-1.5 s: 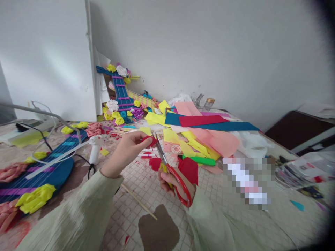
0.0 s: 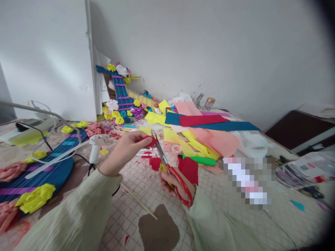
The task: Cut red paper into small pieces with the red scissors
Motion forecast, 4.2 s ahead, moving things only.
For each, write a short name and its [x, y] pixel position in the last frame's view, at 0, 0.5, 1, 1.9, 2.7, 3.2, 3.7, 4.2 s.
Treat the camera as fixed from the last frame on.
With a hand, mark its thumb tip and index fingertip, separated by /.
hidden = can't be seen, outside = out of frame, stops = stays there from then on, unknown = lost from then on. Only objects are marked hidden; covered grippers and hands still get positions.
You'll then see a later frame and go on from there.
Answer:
red and yellow scissors: [167, 166] [168, 166] [168, 166] hidden [191, 153] [195, 154] stops
small red paper piece: [151, 142] [151, 142] [151, 141] [155, 143] [171, 163] [173, 162] [168, 156] [167, 157]
left hand: [154, 139]/[152, 145] [154, 139]/[152, 145] [154, 138]/[152, 144] [158, 142]/[154, 149] [173, 162]/[161, 156] [174, 167]/[170, 165] [172, 159]/[168, 164] [172, 157]/[168, 164]
right hand: [159, 172]/[164, 182] [158, 172]/[158, 181] [160, 172]/[156, 171] unknown

